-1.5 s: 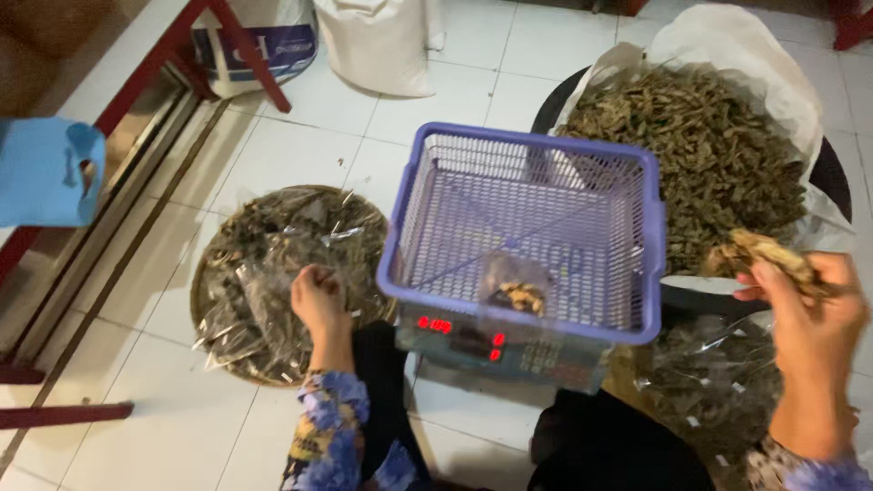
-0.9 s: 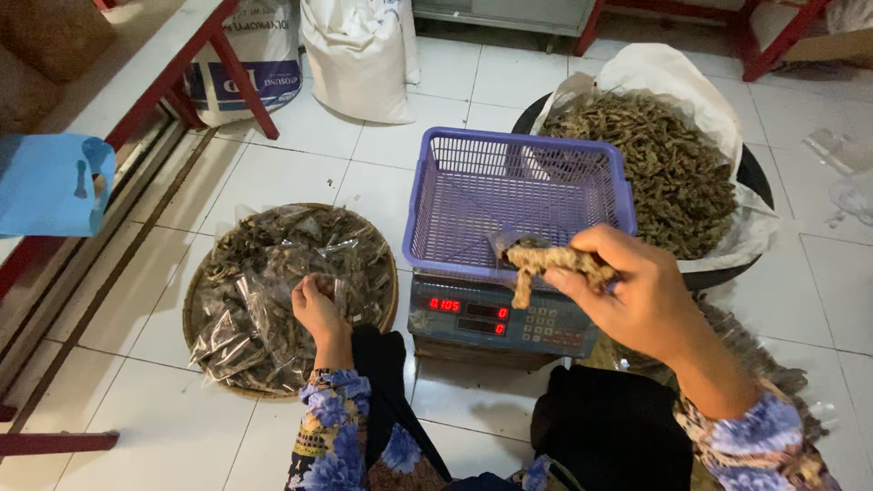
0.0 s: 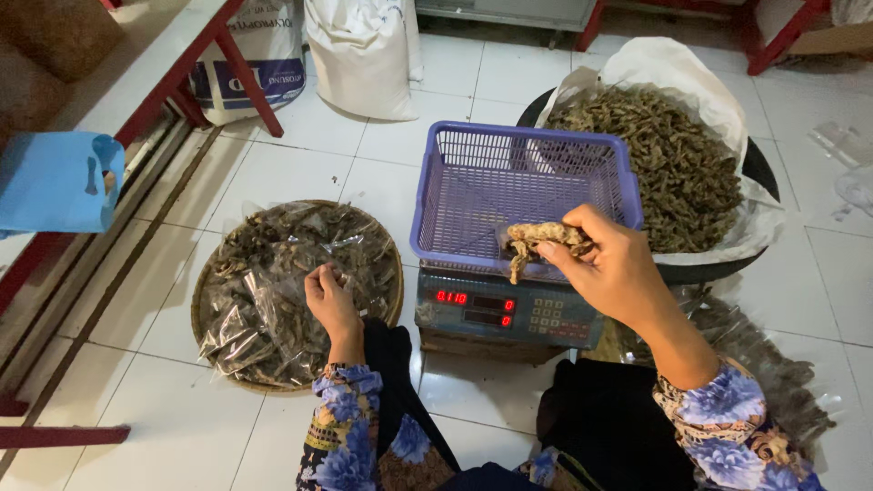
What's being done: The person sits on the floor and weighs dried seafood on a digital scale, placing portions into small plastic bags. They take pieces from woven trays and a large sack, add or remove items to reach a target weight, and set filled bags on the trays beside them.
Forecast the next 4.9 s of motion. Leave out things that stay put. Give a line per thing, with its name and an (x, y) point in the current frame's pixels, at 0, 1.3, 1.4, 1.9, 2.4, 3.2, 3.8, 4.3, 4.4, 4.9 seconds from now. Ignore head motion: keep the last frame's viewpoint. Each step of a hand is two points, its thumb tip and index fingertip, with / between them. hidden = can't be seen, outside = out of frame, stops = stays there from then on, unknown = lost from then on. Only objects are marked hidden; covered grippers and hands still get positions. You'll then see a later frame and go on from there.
knobbly dried seafood piece: (546, 237) (417, 349) stops
left hand: (321, 260)/(328, 258) (407, 343)/(410, 337) stops
right hand: (544, 248)/(562, 232) (566, 291)/(580, 272) (550, 271)/(564, 257) (535, 262)/(543, 255) (533, 256)/(534, 249) (579, 323)/(578, 319) (534, 315)/(547, 309) (510, 275)/(537, 280) (513, 275)/(534, 281) (562, 277)/(577, 285)

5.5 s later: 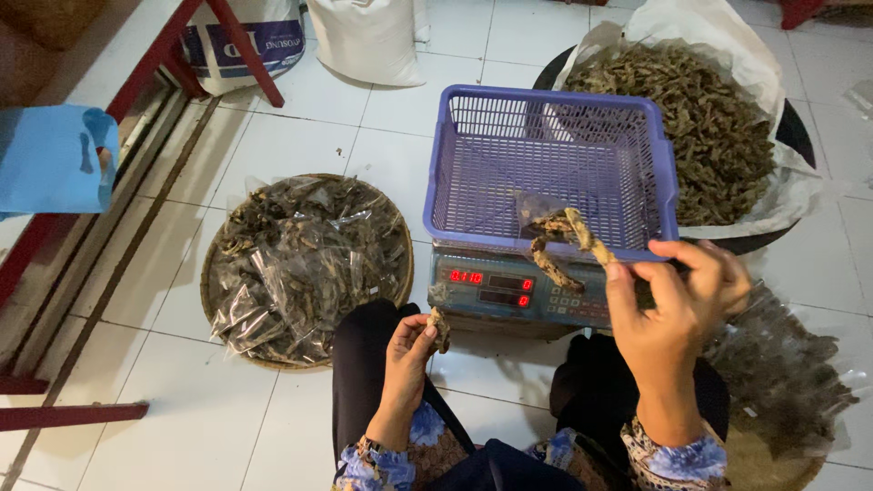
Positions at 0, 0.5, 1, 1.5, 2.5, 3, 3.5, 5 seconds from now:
small clear bag of dried seafood: (548, 221) (548, 221) (548, 221) (548, 221) (548, 221) (548, 221) (548, 221) (841, 368)
knobbly dried seafood piece: (441, 330) (452, 351) (471, 370) (467, 362) (465, 357) (469, 357) (462, 354) (368, 337)
long thin dried seafood piece: (589, 237) (559, 337) (488, 371) (486, 364) (483, 355) (485, 355) (480, 351) hidden
curved dried seafood piece: (552, 269) (552, 269) (552, 269) (545, 262) (556, 225) (554, 235) (554, 235) hidden
left hand: (432, 328)/(432, 319) (441, 347)/(443, 338) (460, 361)/(462, 352) (455, 355)/(459, 346) (455, 349)/(459, 344) (458, 349)/(462, 343) (451, 347)/(455, 339) (342, 328)/(360, 309)
right hand: (611, 263)/(631, 279) (589, 357)/(599, 359) (530, 366)/(549, 345) (554, 297)/(567, 272) (574, 261)/(561, 234) (583, 277)/(577, 251) (574, 276)/(577, 247) outside

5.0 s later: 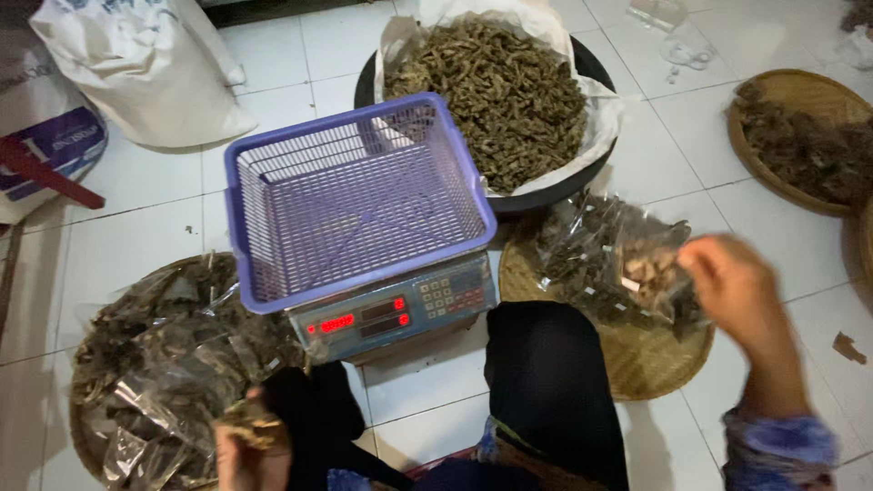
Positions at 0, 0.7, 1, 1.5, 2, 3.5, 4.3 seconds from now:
small clear bag of dried seafood: (649, 265) (613, 259) (609, 256) hidden hidden hidden hidden
small clear bag of dried seafood: hidden hidden hidden hidden hidden (142, 328) (156, 383)
knobbly dried seafood piece: (251, 426) (245, 397) (254, 389) (250, 403) (362, 415) (83, 407) (76, 425)
left hand: (215, 432)/(230, 401) (220, 403)/(232, 375) (234, 402)/(239, 370) (233, 420)/(237, 389) (350, 426)/(350, 408) (55, 428)/(63, 424) (43, 438)/(47, 438)
right hand: (686, 259)/(687, 255) (614, 268)/(617, 268) (604, 270)/(611, 263) (581, 315)/(584, 306) (513, 333)/(517, 308) (133, 338)/(144, 319) (116, 343)/(123, 336)

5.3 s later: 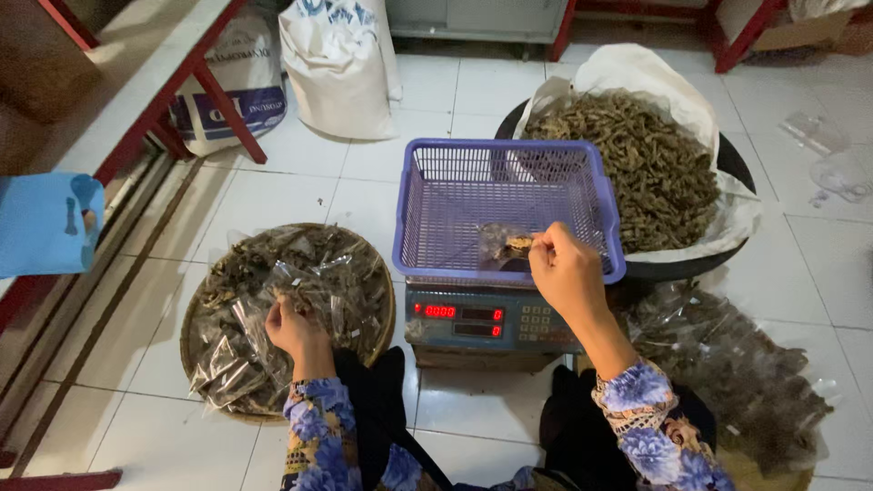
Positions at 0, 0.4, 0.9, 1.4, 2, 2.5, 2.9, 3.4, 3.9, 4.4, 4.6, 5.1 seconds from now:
small clear bag of dried seafood: (506, 244) (517, 246) (512, 245) (512, 245) (512, 245) (512, 245) (512, 245) (512, 246) (675, 251) (762, 409) (742, 439) (759, 404)
knobbly dried seafood piece: (289, 300) (301, 297) (315, 291) (311, 301) (497, 419) (672, 303) hidden hidden hidden hidden hidden hidden
left hand: (276, 287)/(274, 294) (286, 281)/(284, 289) (296, 280)/(293, 286) (304, 300)/(298, 298) (490, 422)/(495, 408) (378, 375)/(371, 355) (350, 359)/(333, 348) (365, 353)/(351, 341) (355, 361)/(342, 350) (356, 360)/(342, 353) (354, 362)/(340, 354) (358, 353)/(342, 344)
right hand: (536, 241)/(546, 245) (548, 254)/(559, 246) (523, 285)/(524, 259) (543, 308)/(552, 298) (494, 423)/(495, 404) (671, 313)/(676, 296) (598, 283)/(614, 252) (535, 281)/(541, 274) (787, 243)/(797, 236) (788, 423)/(789, 417) (760, 438)/(764, 425) (775, 394)/(779, 388)

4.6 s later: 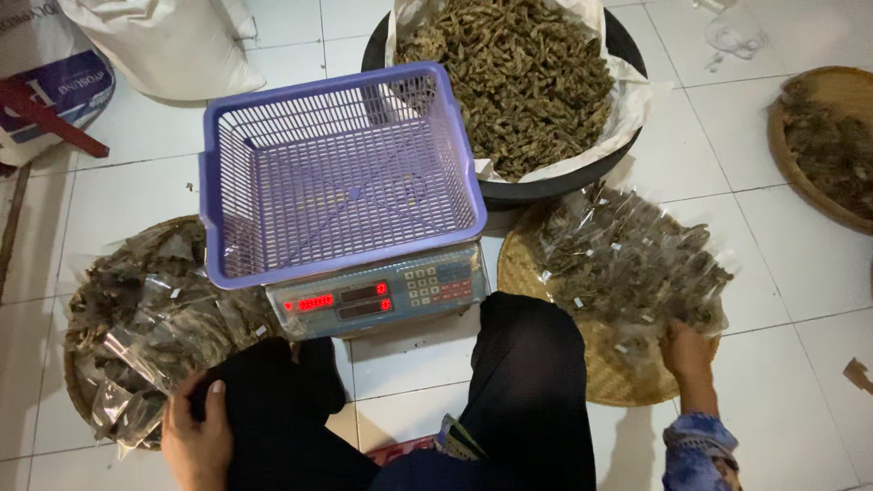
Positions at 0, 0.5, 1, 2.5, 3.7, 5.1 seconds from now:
small clear bag of dried seafood: (644, 331) (657, 294) hidden hidden hidden hidden
small clear bag of dried seafood: hidden hidden hidden (199, 280) (329, 140) (360, 214)
left hand: (218, 384)/(201, 379) (227, 369)/(208, 363) (244, 347)/(242, 337) (212, 293)/(211, 284) (301, 189)/(303, 160) (146, 346)/(139, 342)
right hand: (657, 329)/(660, 315) (668, 283)/(673, 276) (642, 295)/(665, 283) (547, 276)/(551, 274) (527, 282)/(533, 273) (528, 277)/(531, 273)

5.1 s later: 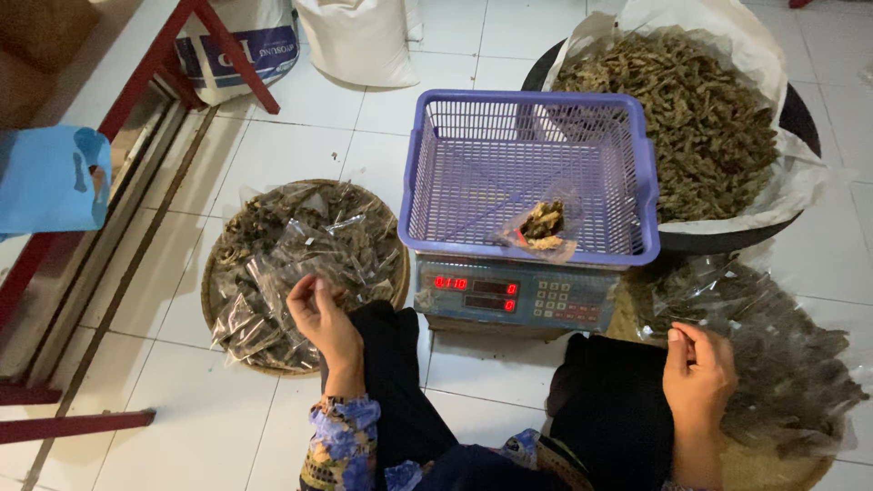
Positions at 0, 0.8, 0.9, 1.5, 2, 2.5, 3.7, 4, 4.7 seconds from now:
slender dried seafood piece: hidden hidden hidden hidden (688, 163) (692, 213) (535, 240) stops
left hand: (319, 284)/(313, 279) (317, 259)/(312, 257) (318, 257)/(312, 255) (320, 252)/(314, 249) (328, 250)/(325, 245) (331, 248)/(329, 246) (314, 258)/(314, 255) stops
right hand: (674, 331)/(677, 328) (669, 191)/(673, 185) (656, 188)/(663, 182) (631, 200)/(628, 169) (677, 153)/(676, 148) (735, 225)/(737, 206) (654, 246)/(656, 236) (640, 247)/(643, 237) (556, 250)/(569, 232)

